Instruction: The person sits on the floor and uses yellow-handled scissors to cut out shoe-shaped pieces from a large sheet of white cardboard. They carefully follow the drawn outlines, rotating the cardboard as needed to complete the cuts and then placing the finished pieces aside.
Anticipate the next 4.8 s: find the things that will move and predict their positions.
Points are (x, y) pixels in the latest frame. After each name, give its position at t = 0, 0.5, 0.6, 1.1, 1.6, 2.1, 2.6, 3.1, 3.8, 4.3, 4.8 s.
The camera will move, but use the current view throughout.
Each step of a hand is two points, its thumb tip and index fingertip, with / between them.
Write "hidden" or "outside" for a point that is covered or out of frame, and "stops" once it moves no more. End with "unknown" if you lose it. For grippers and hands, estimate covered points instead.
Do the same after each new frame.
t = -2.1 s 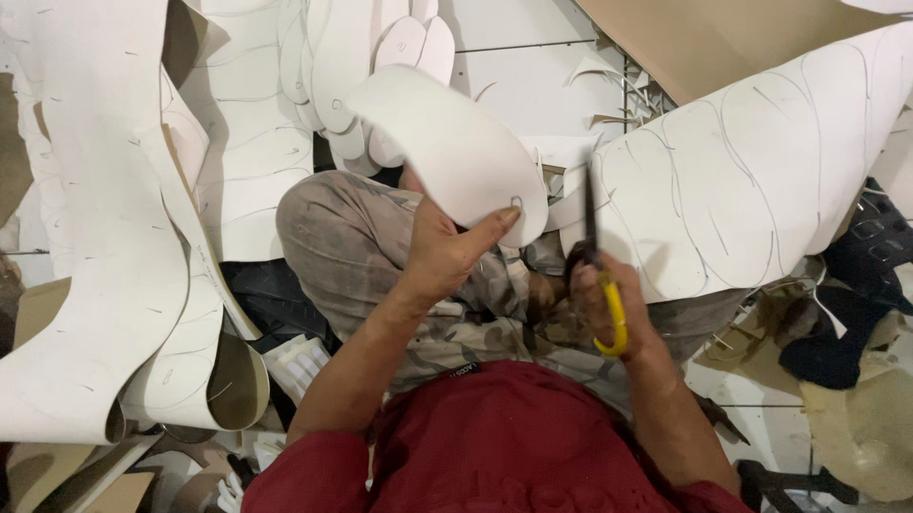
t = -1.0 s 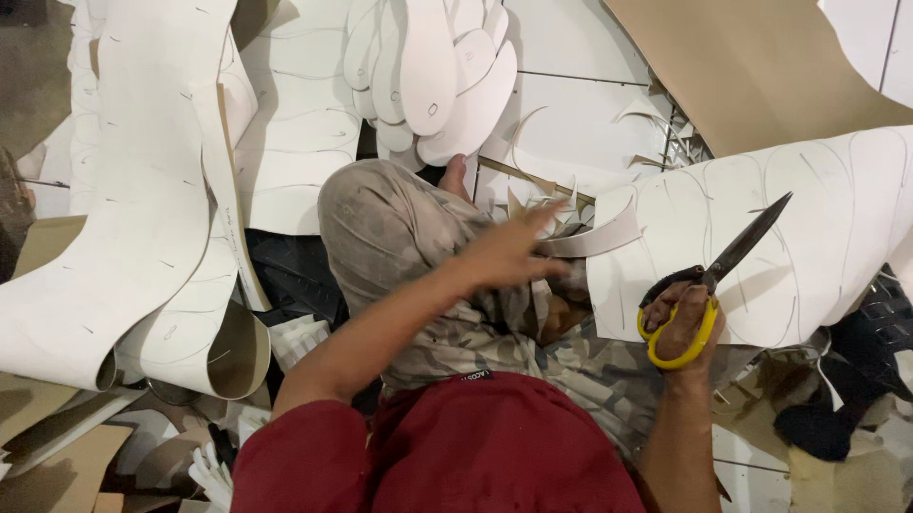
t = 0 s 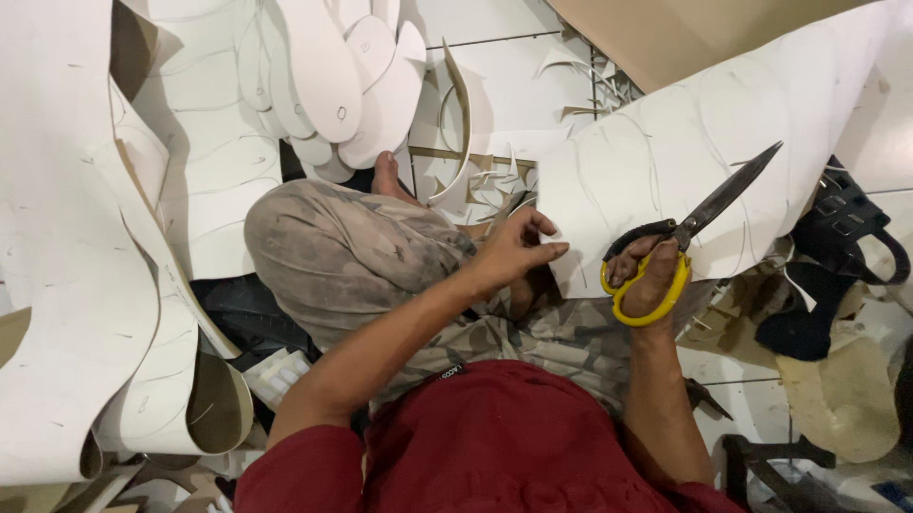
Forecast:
yellow-handled scissors: (679, 239) (622, 326) (609, 346) (605, 330) (595, 324) (594, 320) (597, 322) (597, 314) (594, 300) (611, 323) (597, 336)
large white cardboard sheet with outlines: (699, 164) (671, 137) (669, 130) (663, 142) (653, 153) (641, 159) (636, 160) (639, 160) (647, 166) (671, 159) (671, 160)
white cardboard insole with line mark: hidden hidden hidden hidden hidden hidden hidden hidden (522, 196) (519, 221) (517, 233)
left hand: (563, 251)/(550, 234) (561, 194)/(570, 147) (563, 189)/(560, 124) (571, 213)/(567, 139) (562, 242)/(563, 171) (551, 246)/(553, 179) (546, 218)/(544, 149) (538, 231)/(544, 166) (533, 249)/(539, 166) (514, 218)/(511, 151) (517, 229)/(511, 159)
right hand: (675, 244)/(632, 250) (615, 343)/(592, 351) (610, 366)/(582, 366) (601, 337)/(579, 346) (591, 336)/(564, 342) (586, 329)/(571, 353) (589, 336)/(577, 357) (590, 328)/(597, 350) (574, 305)/(573, 329) (577, 304)/(550, 281) (573, 329)/(546, 301)

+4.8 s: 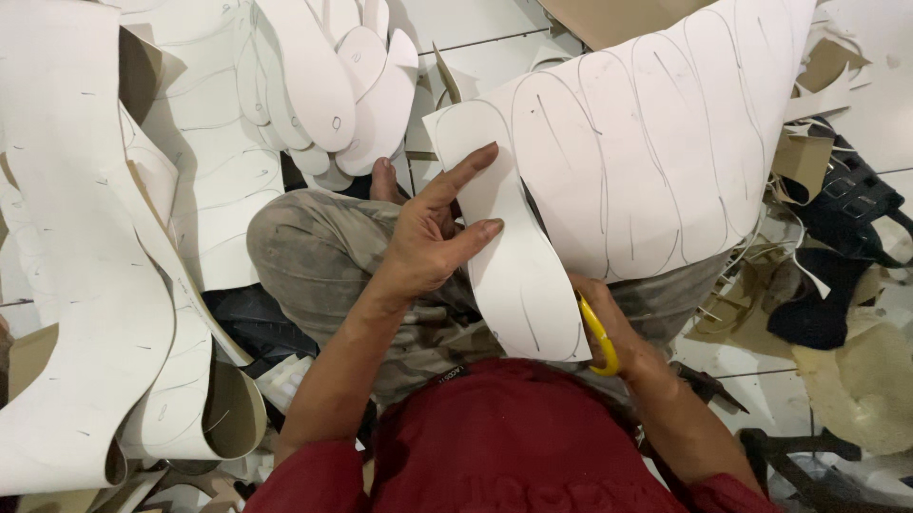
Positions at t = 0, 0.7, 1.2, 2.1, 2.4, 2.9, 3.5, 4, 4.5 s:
yellow-handled scissors: (595, 331) (532, 210) (543, 241) (566, 241) (539, 270) (540, 286) (546, 286) (573, 309) (586, 334)
large white cardboard sheet with outlines: (649, 150) (654, 156) (655, 163) (670, 158) stops
white cardboard insole with line mark: (502, 231) (511, 260) (513, 279) (473, 206) (439, 183) (449, 164) (450, 155) (481, 205) (488, 216)
left hand: (502, 226)/(492, 158) (494, 235)/(481, 166) (495, 245)/(484, 173) (489, 254)/(469, 176) (467, 234)/(440, 161) (485, 237)/(461, 162) (443, 200)/(450, 169) (482, 227)/(473, 151) (496, 228)/(471, 148)
right hand: (569, 324)/(544, 297) (538, 293)/(511, 281) (542, 262)/(507, 262) (527, 277)/(525, 280) (529, 300)/(510, 284) (524, 299)/(504, 263) (525, 301)/(515, 301) (541, 299)/(506, 257) (539, 288)/(510, 271)

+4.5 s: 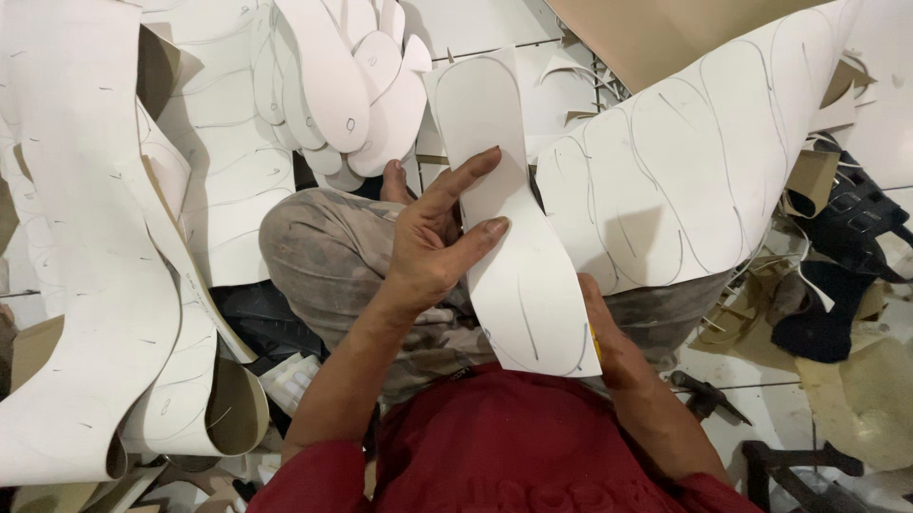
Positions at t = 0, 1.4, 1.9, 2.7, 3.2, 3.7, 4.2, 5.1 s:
yellow-handled scissors: (593, 339) (568, 257) (567, 250) (571, 255) (576, 261) (622, 236) (595, 214) (562, 248)
white cardboard insole with line mark: (506, 217) (521, 256) (513, 245) (491, 250) (480, 254) (418, 109) (522, 220) (480, 173)
left hand: (514, 229)/(493, 150) (510, 237)/(513, 191) (519, 242)/(525, 192) (495, 233)/(494, 181) (477, 223)/(460, 176) (315, 152)/(289, 135) (534, 267)/(539, 226) (558, 208)/(536, 173)
right hand: (548, 292)/(519, 275) (553, 266)/(526, 247) (547, 265)/(538, 257) (566, 269)/(561, 279) (565, 279)/(579, 281) (605, 242)/(591, 265) (572, 229)/(567, 233) (546, 270)/(529, 266)

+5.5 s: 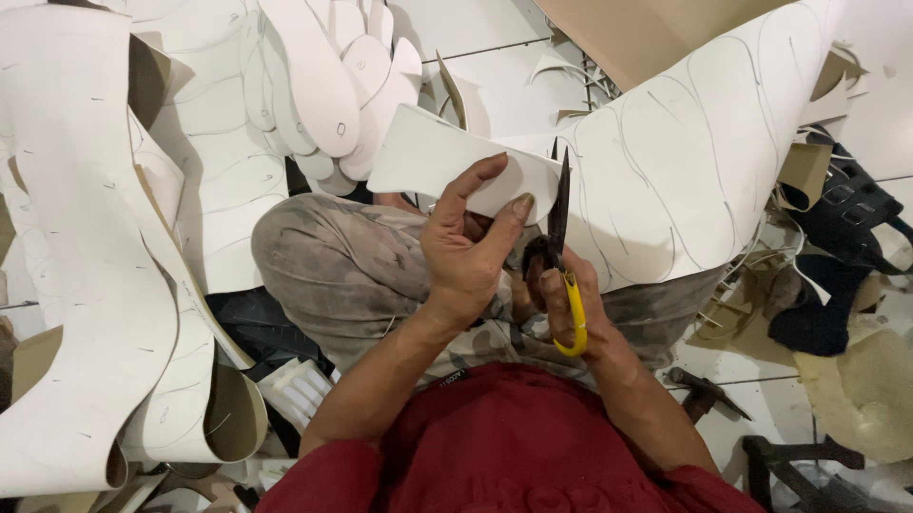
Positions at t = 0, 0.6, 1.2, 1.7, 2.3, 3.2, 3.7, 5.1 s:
yellow-handled scissors: (558, 254) (560, 265) (554, 260) (554, 269) (549, 276) (547, 280) (551, 278) (551, 253)
white cardboard insole with line mark: (461, 167) (443, 145) (434, 140) (437, 133) (435, 140) (455, 159) (464, 168) (471, 203)
left hand: (535, 205)/(510, 162) (499, 200)/(468, 145) (520, 214)/(487, 147) (497, 215)/(466, 140) (473, 199)/(463, 153) (482, 205)/(478, 158) (489, 214)/(483, 164) (489, 211)/(468, 154)
right hand: (547, 274)/(526, 272) (554, 277)/(542, 287) (552, 277)/(527, 254) (550, 281)/(542, 293) (546, 290)/(530, 293) (528, 289)/(510, 251) (540, 289)/(515, 257) (551, 267)/(531, 288)

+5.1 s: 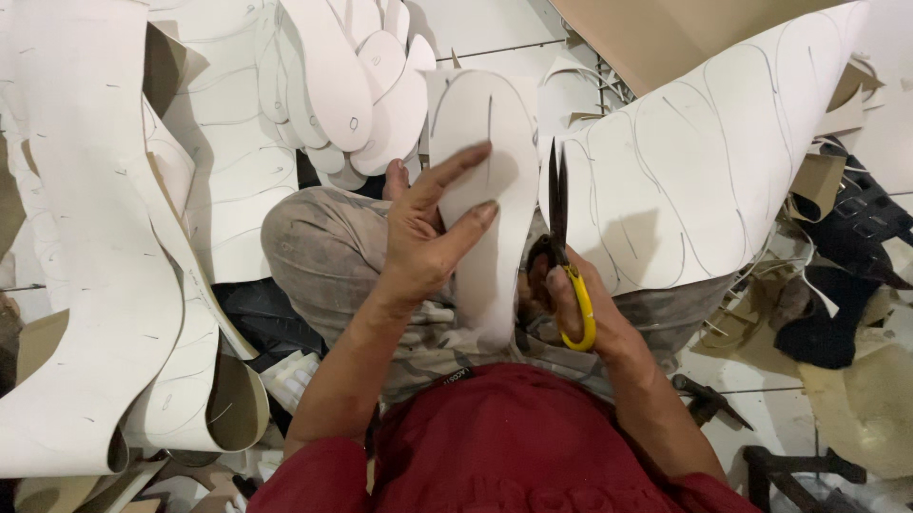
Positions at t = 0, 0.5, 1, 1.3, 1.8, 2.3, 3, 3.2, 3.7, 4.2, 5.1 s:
yellow-handled scissors: (561, 254) (562, 255) (566, 254) (558, 257) (571, 247) (575, 250) (582, 254) (602, 243) (581, 243) (613, 223) (565, 250)
white cardboard insole with line mark: (485, 200) (506, 203) (504, 208) (497, 214) (505, 226) (493, 228) (480, 230) (471, 209) (488, 181) (531, 240) (503, 166)
left hand: (503, 209)/(484, 150) (508, 219)/(495, 165) (511, 220)/(498, 168) (511, 220)/(502, 168) (517, 235)/(520, 184) (509, 240)/(518, 185) (502, 242)/(513, 191) (475, 199)/(471, 157) (483, 216)/(447, 170) (545, 285)/(554, 258) (558, 195)/(544, 167)
right hand: (560, 267)/(538, 288) (557, 270)/(527, 234) (559, 260)/(540, 271) (551, 275)/(529, 280) (568, 256)/(542, 265) (570, 265)/(562, 280) (578, 272)/(581, 284) (592, 253)/(588, 275) (575, 259)/(549, 272) (580, 234)/(584, 254) (549, 272)/(534, 227)

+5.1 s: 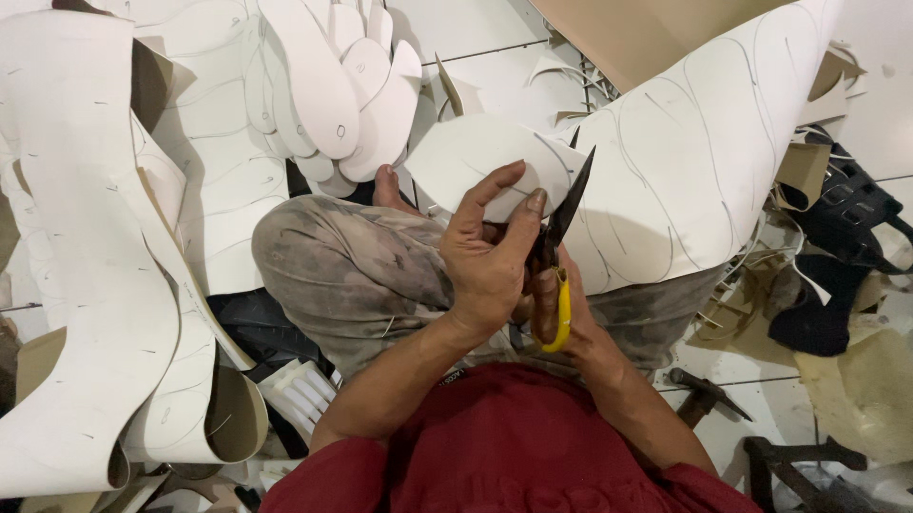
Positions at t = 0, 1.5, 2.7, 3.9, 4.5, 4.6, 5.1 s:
yellow-handled scissors: (553, 249) (563, 253) (581, 238) (691, 218) (689, 219) (693, 221) (700, 223)
white cardboard insole with line mark: (485, 168) (449, 124) (460, 133) (282, 85) stops
curved cardboard offcut strip: (449, 88) (449, 88) (449, 88) (449, 88) (449, 88) (449, 88) (520, 102)
left hand: (540, 195)/(525, 168) (513, 205)/(486, 146) (498, 222)/(474, 150) (296, 154)/(280, 133) (421, 199)/(444, 172) (437, 217)/(470, 172) (545, 182)/(546, 125)
right hand: (539, 271)/(523, 227) (562, 274)/(534, 264) (569, 253)/(552, 269) (650, 229)/(660, 253) (655, 226)/(663, 259) (656, 228)/(662, 257) (656, 234)/(660, 261)

